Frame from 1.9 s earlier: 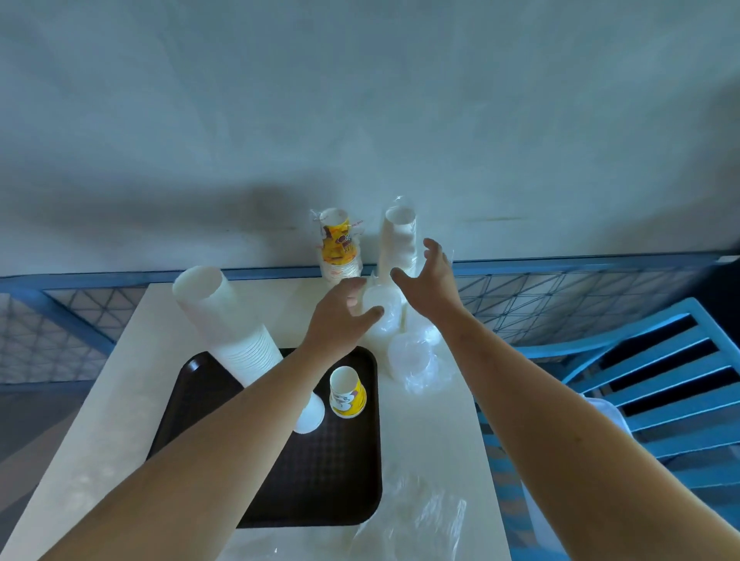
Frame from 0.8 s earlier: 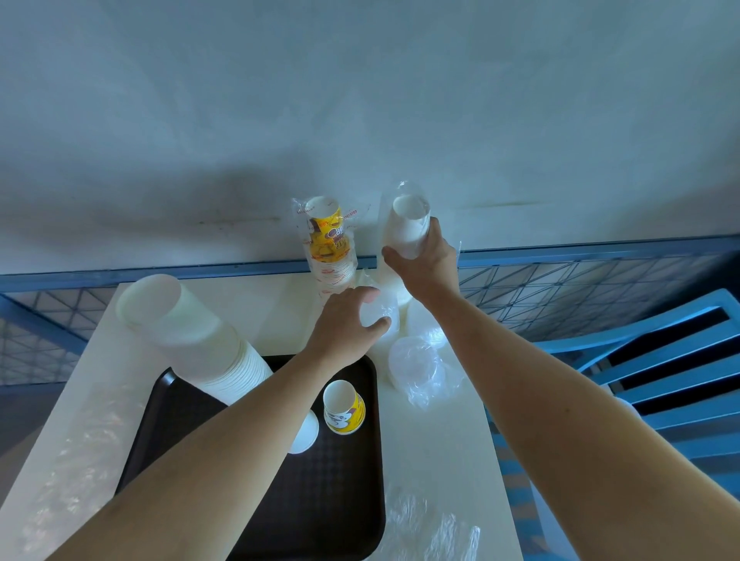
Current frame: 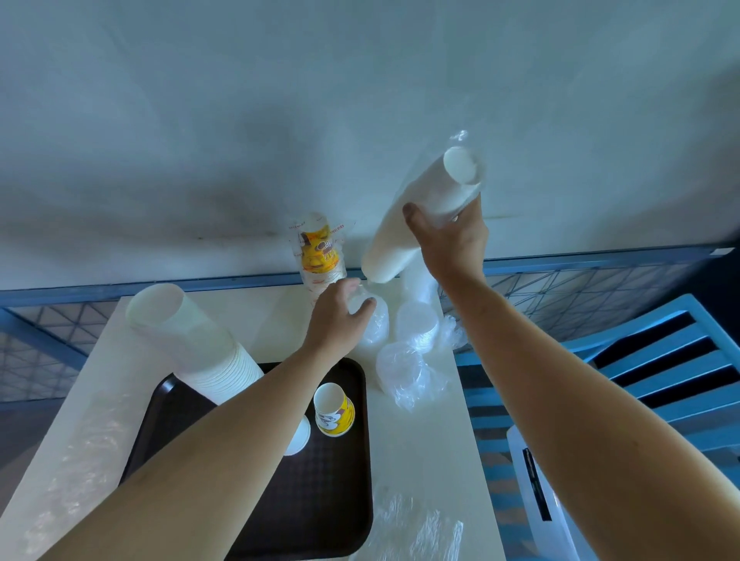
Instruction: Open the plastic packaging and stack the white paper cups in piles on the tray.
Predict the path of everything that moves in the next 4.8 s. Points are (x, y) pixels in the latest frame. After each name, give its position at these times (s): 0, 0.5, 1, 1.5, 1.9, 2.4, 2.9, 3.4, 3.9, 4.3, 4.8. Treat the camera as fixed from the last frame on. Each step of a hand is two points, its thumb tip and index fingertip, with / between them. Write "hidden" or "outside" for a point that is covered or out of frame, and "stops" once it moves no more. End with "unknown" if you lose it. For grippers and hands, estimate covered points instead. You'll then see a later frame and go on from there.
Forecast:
tall stack of white paper cups: (416, 216) (474, 213) (335, 390) (101, 484) (38, 487) (35, 492) outside stops
clear plastic cup sleeve: (420, 211) (476, 204) (352, 354) (148, 450) (95, 455) (98, 457) (62, 474) (20, 493) outside outside outside
left hand: (372, 299)/(360, 281) (355, 257)/(363, 250) (250, 402)/(260, 395) (116, 489)/(135, 502) (116, 473)/(136, 483) (118, 469)/(146, 472) (35, 451)/(71, 427) (6, 436)/(48, 407) outside outside/(10, 456) outside
right hand: (410, 205)/(443, 193) (471, 198)/(497, 180) (336, 369)/(359, 333) (82, 489)/(155, 427) (13, 500)/(79, 433) (27, 507)/(86, 433) (13, 513)/(98, 414) (41, 451)/(68, 442) (26, 444)/(30, 453) outside/(84, 458) outside/(3, 474)

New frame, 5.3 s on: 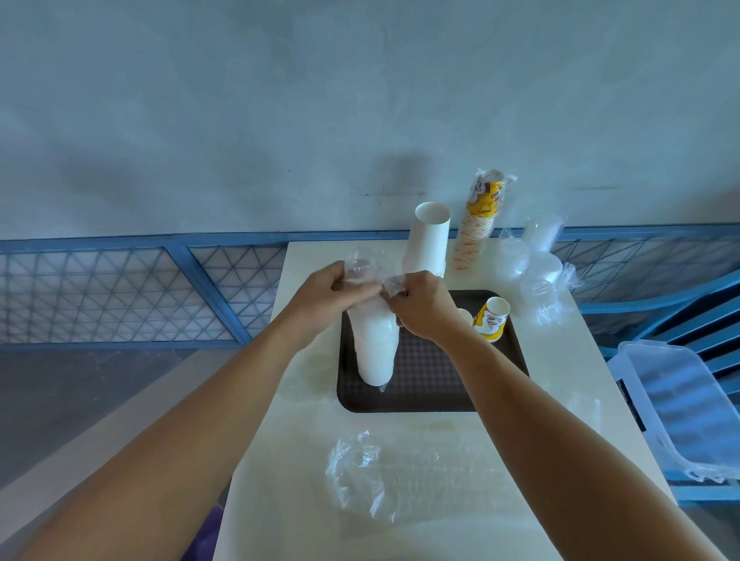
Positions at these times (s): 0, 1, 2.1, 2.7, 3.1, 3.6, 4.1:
clear plastic cup sleeve: (372, 308) (371, 288) (383, 202) (328, 92) (372, 203) (446, 309) (500, 421)
left hand: (381, 288)/(375, 277) (378, 263)/(371, 253) (397, 283)/(381, 245) (373, 174)/(370, 158) (326, 140)/(311, 133) (359, 216)/(315, 182) (385, 393)/(372, 399)
right hand: (388, 288)/(396, 308) (380, 279)/(400, 296) (387, 253)/(380, 245) (378, 241)/(380, 218) (426, 269)/(424, 273) (550, 395)/(544, 383) (628, 417)/(624, 412)

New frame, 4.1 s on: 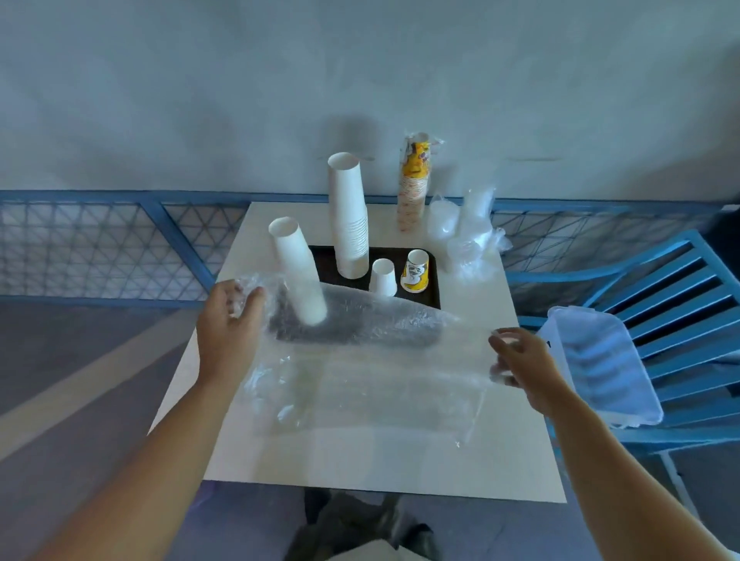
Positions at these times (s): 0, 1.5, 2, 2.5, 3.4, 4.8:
tall stack of white paper cups: (298, 272) (298, 272) (298, 272) (298, 272) (300, 266) (313, 265)
clear plastic cup sleeve: (368, 330) (380, 401) stops
left hand: (259, 292)/(248, 296) (338, 390)/(326, 361) (338, 389)/(324, 357) (316, 359)/(303, 335) (299, 272)/(289, 245) (315, 272)/(300, 247)
right hand: (489, 339)/(491, 338) (357, 389)/(365, 361) (441, 396)/(453, 366) (434, 388)/(440, 362) (279, 252)/(300, 220) (290, 227)/(315, 210)

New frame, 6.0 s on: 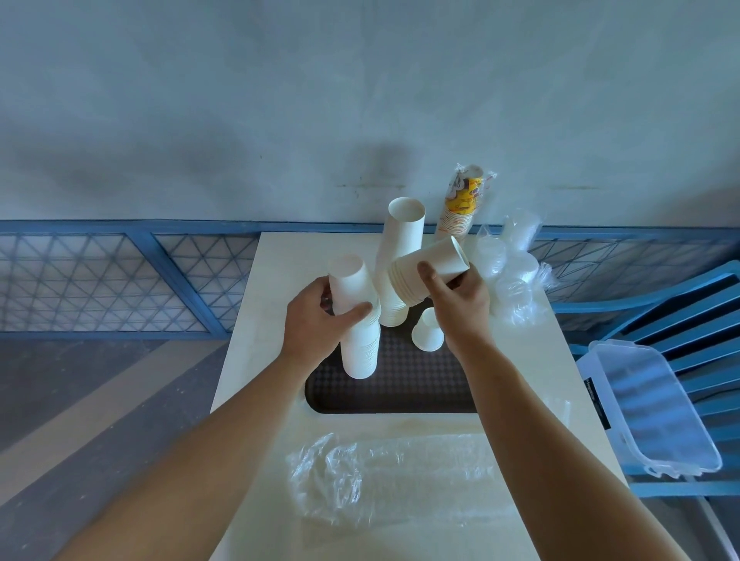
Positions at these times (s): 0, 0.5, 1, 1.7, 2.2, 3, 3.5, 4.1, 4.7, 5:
short stack of white paper cups: (428, 270) (472, 276) (532, 283) (507, 280) (455, 290) (435, 320) stops
short stack of white paper cups: (353, 289) (372, 252) (451, 284) (434, 316) (432, 332) hidden hidden hidden hidden hidden
short stack of white paper cups: hidden hidden hidden hidden hidden hidden hidden (361, 312) (338, 284) (315, 279)
left hand: (368, 306)/(346, 289) (390, 265)/(365, 255) (470, 303)/(444, 283) (448, 331)/(425, 309) (440, 345)/(410, 315) (430, 371)/(412, 360) (377, 342)/(338, 305) (376, 328)/(359, 302) (346, 288)/(331, 279) (317, 276)/(308, 272)
right hand: (424, 264)/(432, 274) (466, 269)/(470, 273) (526, 276)/(528, 281) (502, 280)/(513, 274) (444, 299)/(462, 283) (428, 338)/(445, 296) (429, 313)/(426, 285) (412, 340)/(405, 318) (400, 343)/(398, 318) (350, 347)/(370, 308)

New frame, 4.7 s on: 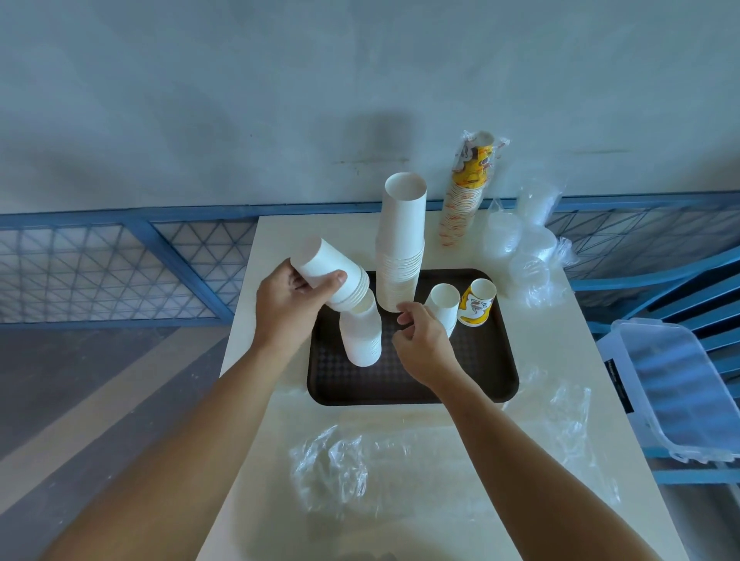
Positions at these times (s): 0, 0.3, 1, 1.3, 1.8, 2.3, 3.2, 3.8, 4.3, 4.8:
short stack of white paper cups: (331, 273) (304, 269) (291, 277) (290, 271) (357, 260) (445, 276) (457, 319) hidden hidden hidden
short stack of white paper cups: hidden (359, 310) (363, 291) (390, 279) (470, 281) (557, 292) (474, 273) (440, 301) stops
left hand: (339, 278)/(323, 268) (307, 266)/(298, 261) (293, 272)/(282, 265) (293, 265)/(281, 260) (367, 263)/(351, 262) (463, 285)/(439, 267) (462, 333)/(421, 291) (425, 339)/(405, 311) (350, 332)/(335, 319) (331, 347)/(316, 318)
right hand: (402, 333)/(401, 306) (348, 339)/(370, 296) (347, 306)/(372, 283) (374, 280)/(394, 275) (458, 274)/(460, 279) (548, 285)/(555, 283) (461, 278)/(479, 274) (423, 316)/(458, 276) (362, 330)/(386, 283) (340, 332)/(363, 301)

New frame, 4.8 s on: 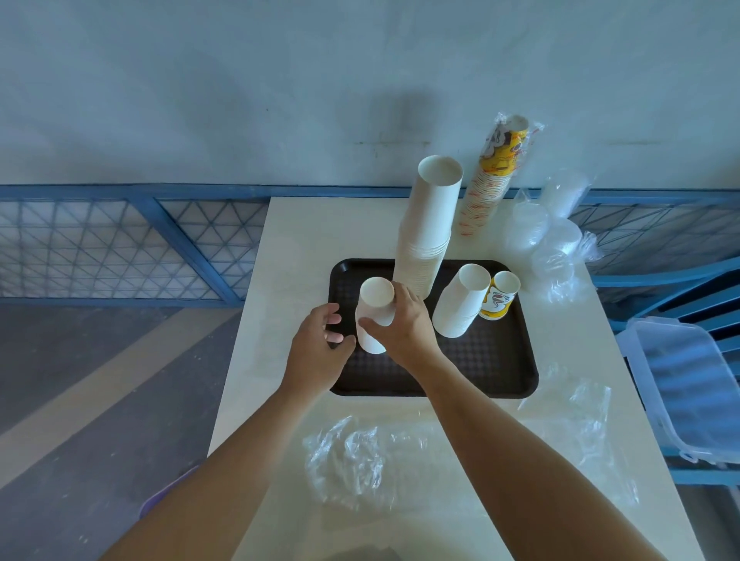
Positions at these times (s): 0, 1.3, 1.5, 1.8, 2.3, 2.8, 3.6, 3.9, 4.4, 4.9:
short stack of white paper cups: (376, 302) (457, 301) (469, 307) (470, 310) (473, 302) (519, 301) (596, 300) (582, 276) (505, 257) (478, 279)
short stack of white paper cups: hidden (380, 309) (380, 308) (381, 304) (369, 283) (413, 258) (481, 282) (479, 287) (483, 302) hidden
left hand: (352, 337)/(336, 306) (391, 330)/(376, 295) (393, 328)/(375, 297) (394, 322)/(374, 298) (383, 297)/(364, 279) (428, 277)/(403, 264) (492, 299)/(469, 281) (494, 306)/(468, 278) (467, 315)/(444, 286) (436, 326)/(420, 312)
right hand: (361, 322)/(385, 290) (450, 296)/(463, 291) (461, 301)/(474, 297) (463, 305)/(477, 301) (464, 295)/(477, 294) (513, 297)/(519, 289) (593, 294)/(589, 289) (579, 270)/(572, 275) (492, 266)/(514, 243) (459, 303)/(491, 258)

